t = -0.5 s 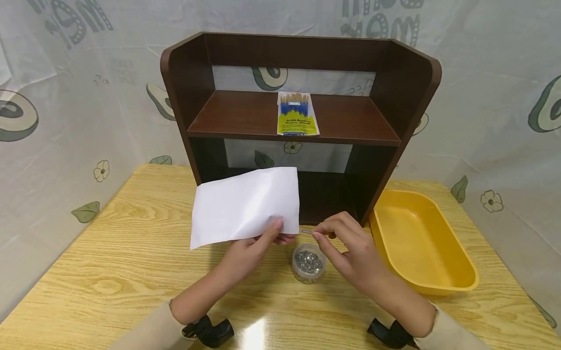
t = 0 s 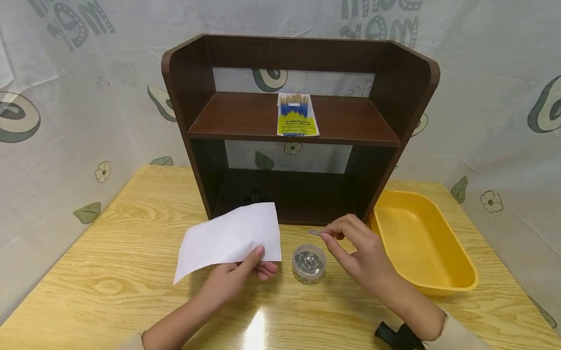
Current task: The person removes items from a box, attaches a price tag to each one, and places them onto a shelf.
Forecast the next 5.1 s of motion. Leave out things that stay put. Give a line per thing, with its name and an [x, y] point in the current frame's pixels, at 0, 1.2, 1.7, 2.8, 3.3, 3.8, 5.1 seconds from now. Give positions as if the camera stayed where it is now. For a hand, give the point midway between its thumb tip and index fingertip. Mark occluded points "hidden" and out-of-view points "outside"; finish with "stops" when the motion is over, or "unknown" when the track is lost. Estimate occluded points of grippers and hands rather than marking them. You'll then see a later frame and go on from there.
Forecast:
white sticker sheet: [230, 239] [246, 255] stops
small white price tag: [316, 233] [322, 272] [318, 283] [313, 281] [315, 279] hidden hidden
left hand: [275, 255] [277, 303] [295, 275] [315, 259] stops
right hand: [326, 239] [332, 275] [326, 285] [322, 285] [323, 281] [320, 262] [315, 260]

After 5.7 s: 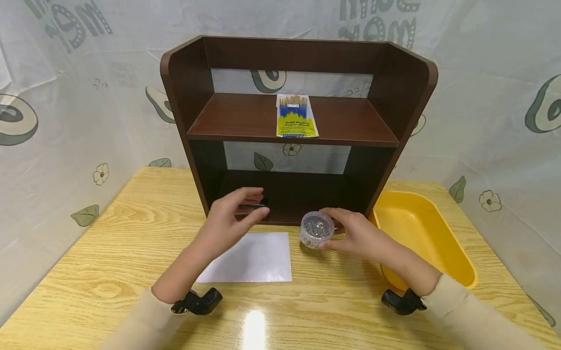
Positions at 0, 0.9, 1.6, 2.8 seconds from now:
clear round tub of metal pins: [316, 230] [328, 207] stops
left hand: [271, 202] [205, 160] stops
right hand: [324, 231] [334, 208] [329, 208] [340, 207]

